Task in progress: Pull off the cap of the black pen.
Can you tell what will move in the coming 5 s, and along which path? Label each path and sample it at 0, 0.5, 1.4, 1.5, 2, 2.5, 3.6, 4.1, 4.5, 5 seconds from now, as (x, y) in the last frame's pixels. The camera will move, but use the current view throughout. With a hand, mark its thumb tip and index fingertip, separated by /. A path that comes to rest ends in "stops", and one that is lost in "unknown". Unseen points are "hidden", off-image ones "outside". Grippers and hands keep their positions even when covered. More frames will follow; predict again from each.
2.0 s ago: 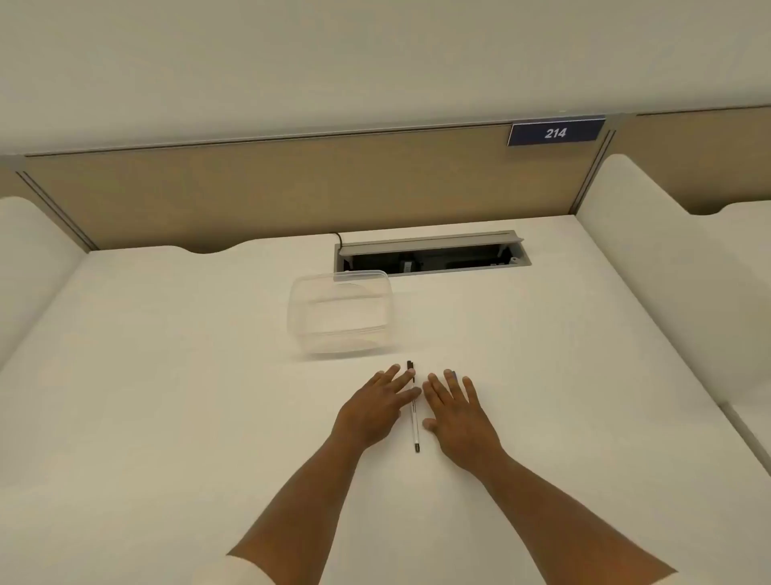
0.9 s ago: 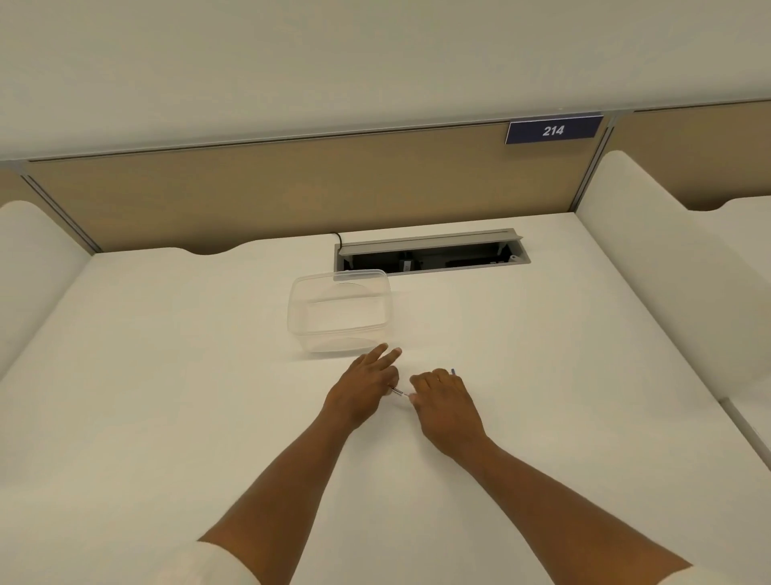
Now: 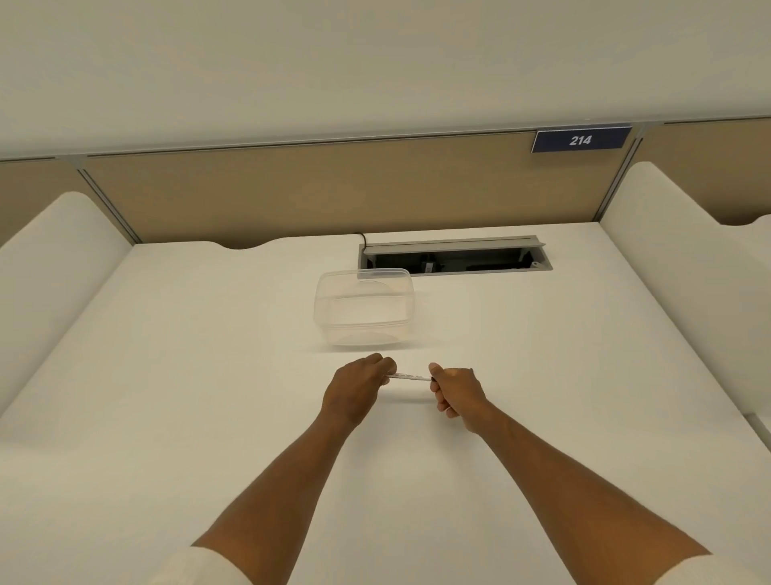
left hand: (378, 378)/(388, 376) (379, 380)/(389, 380) (378, 378)/(384, 383) (380, 379)/(385, 383) (374, 381)/(380, 386) (377, 385)/(383, 390) stops
right hand: (433, 368)/(433, 390) (437, 365)/(444, 395) (432, 370)/(435, 396) (433, 373)/(436, 394) (437, 372)/(433, 397) (434, 377)/(432, 400) (438, 387)/(434, 389) stops

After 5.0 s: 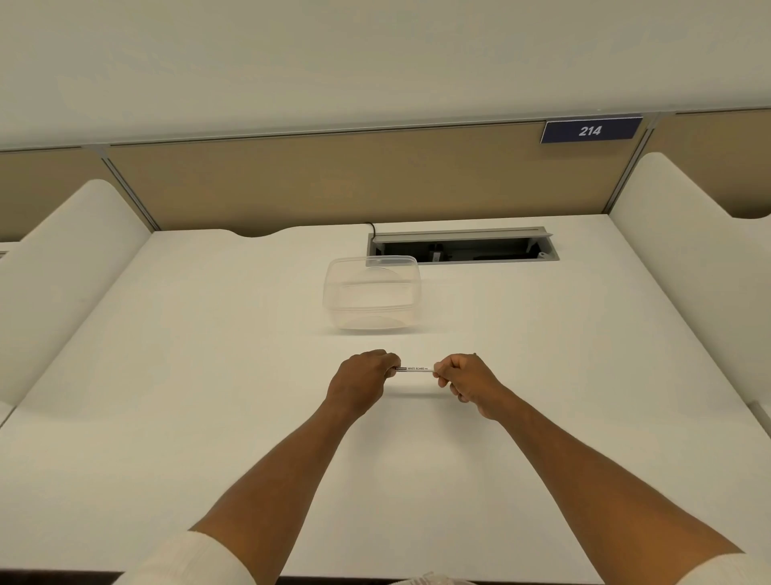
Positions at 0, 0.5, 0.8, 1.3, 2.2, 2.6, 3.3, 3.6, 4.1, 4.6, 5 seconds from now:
white pen barrel with black top: (401, 369) (400, 367) (394, 365) (393, 369) (392, 374) (396, 374) (390, 374) (393, 365) (396, 366) (385, 368) (381, 363)
left hand: (381, 368)/(391, 373) (381, 368)/(390, 372) (375, 366)/(383, 371) (373, 369)/(382, 376) (372, 374)/(382, 379) (377, 373)/(387, 378) (375, 370)/(385, 382) (391, 366)/(384, 375) (389, 365)/(383, 378) (379, 368)/(372, 381) (378, 366)/(380, 371)
right hand: (439, 368)/(437, 378) (436, 357)/(436, 379) (430, 366)/(429, 370) (433, 369)/(432, 375) (432, 368)/(434, 385) (430, 363)/(434, 384) (432, 364)/(431, 372) (430, 355)/(429, 369) (421, 350)/(430, 373) (440, 362)/(435, 368) (436, 373)/(436, 378)

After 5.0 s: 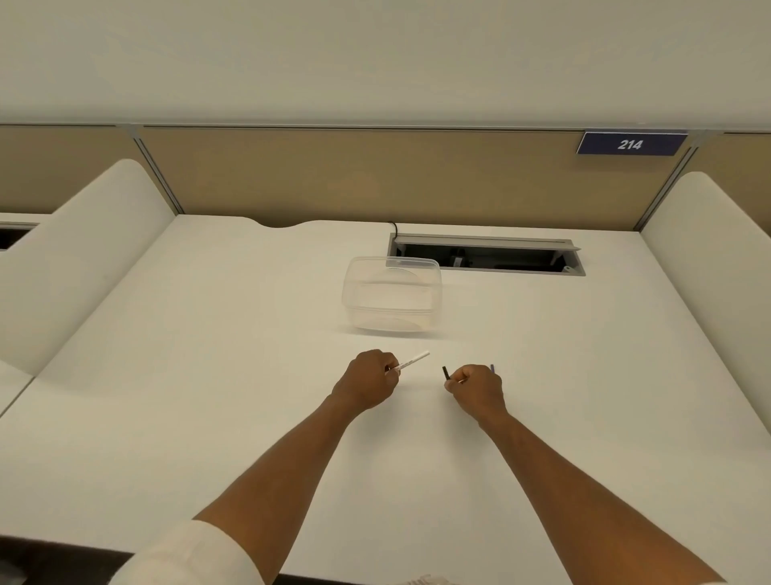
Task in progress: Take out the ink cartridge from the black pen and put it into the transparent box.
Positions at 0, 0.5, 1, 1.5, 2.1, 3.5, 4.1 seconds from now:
white pen barrel with black top: (396, 368) (396, 375) (396, 376) (393, 379) (413, 383) (433, 360) (431, 364)
left hand: (394, 371)/(395, 376) (390, 384)/(392, 383) (392, 386)/(392, 383) (390, 388)/(390, 385) (425, 372)/(416, 377) (418, 394)/(417, 381) (412, 395)/(418, 383)
right hand: (452, 382)/(452, 387) (454, 388)/(456, 393) (453, 383)/(457, 392) (456, 373)/(461, 392) (427, 374)/(416, 366) (427, 370)/(424, 378) (427, 378)/(426, 384)

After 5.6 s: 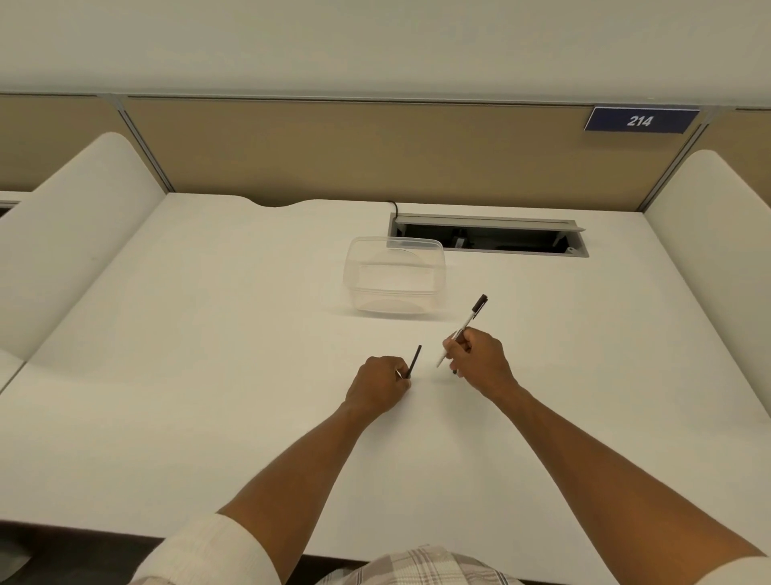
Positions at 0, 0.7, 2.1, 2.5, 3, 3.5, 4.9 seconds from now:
white pen barrel with black top: (461, 330) (434, 367) stops
black ink cartridge: (413, 363) (403, 359) (397, 358) (407, 352) (408, 295) (402, 259) (395, 281)
left hand: (407, 382)/(408, 382) (394, 376)/(396, 377) (386, 374)/(389, 376) (393, 364)/(397, 365) (389, 296)/(394, 297) (372, 262)/(380, 263) (370, 270)/(374, 271)
right hand: (449, 341)/(451, 351) (428, 376)/(440, 379) (427, 359)/(440, 365) (420, 344)/(416, 340) (429, 293)/(424, 293) (424, 257)/(417, 258) (413, 279)/(412, 275)

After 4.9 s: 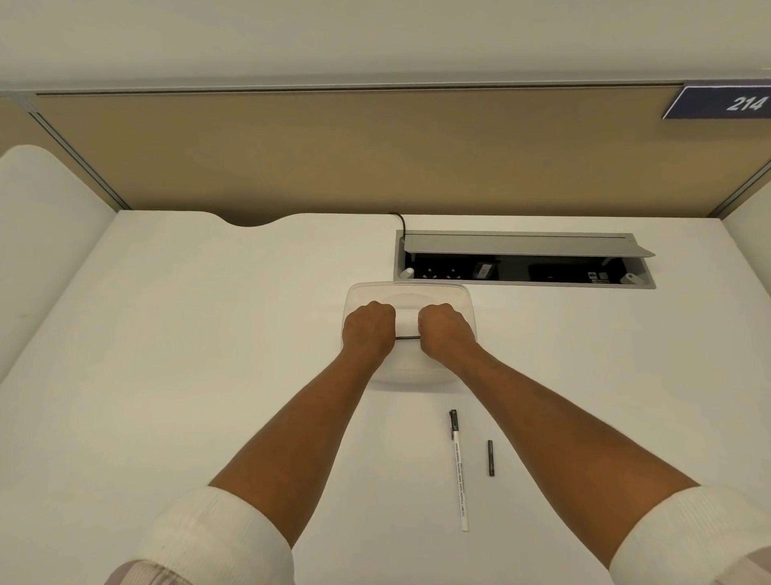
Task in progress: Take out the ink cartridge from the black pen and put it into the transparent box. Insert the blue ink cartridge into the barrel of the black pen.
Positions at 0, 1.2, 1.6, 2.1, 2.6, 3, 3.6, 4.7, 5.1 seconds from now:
white pen barrel with black top: (459, 470) (459, 470) (459, 470) (459, 470) (453, 470) (437, 482) (426, 460) (405, 445) (406, 442)
blue ink cartridge: (566, 503) (566, 503) (566, 503) (566, 503) (566, 503) (566, 503) hidden (529, 476) (502, 480)
left hand: (373, 326)/(379, 324) (381, 329)/(389, 332) (416, 389)/(418, 391) (450, 474)/(453, 462) (445, 507)/(466, 511) (447, 504)/(455, 513) (453, 471)/(459, 468) (431, 453)/(438, 450) (432, 452)/(438, 449)
right hand: (430, 334)/(428, 326) (457, 335)/(447, 331) (488, 387)/(480, 385) (514, 466)/(504, 461) (515, 510)/(509, 497) (515, 511)/(510, 502) (562, 475)/(549, 473) (544, 466)/(539, 469) (518, 465)/(507, 468)

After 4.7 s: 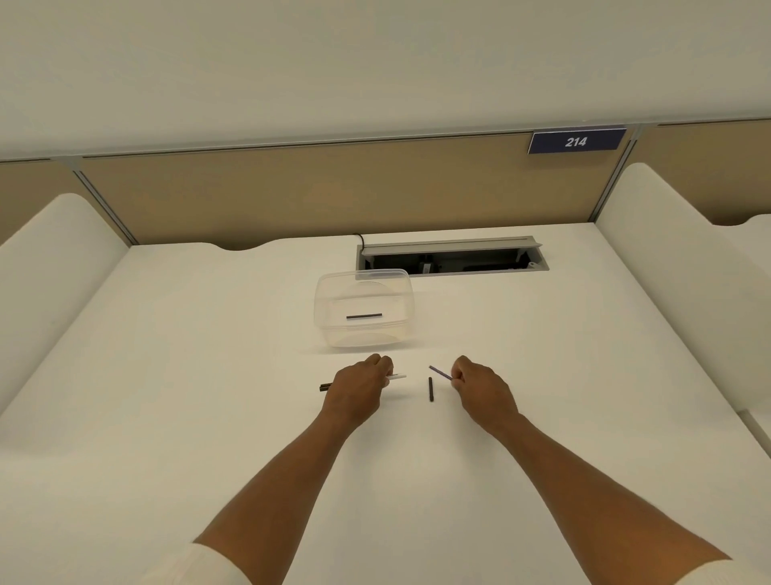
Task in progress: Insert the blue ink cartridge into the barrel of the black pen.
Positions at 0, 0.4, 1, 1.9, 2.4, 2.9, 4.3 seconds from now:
short black pen end cap: (431, 390) (431, 390) (431, 390) (431, 390) (431, 390) (431, 389) (409, 377)
blue ink cartridge: (446, 375) (424, 373) (423, 378) (412, 373) (398, 372) hidden hidden
left hand: (380, 375)/(386, 373) (381, 372)/(385, 370) (381, 376)/(385, 374) (384, 374)/(386, 373) (375, 377)/(376, 377) (369, 374)/(367, 372) (371, 383)/(372, 378)
right hand: (462, 379)/(460, 381) (442, 375)/(434, 379) (437, 375)/(431, 378) (423, 377)/(414, 370) (442, 383)/(435, 380) (436, 395)/(440, 393) (419, 382)/(419, 383)

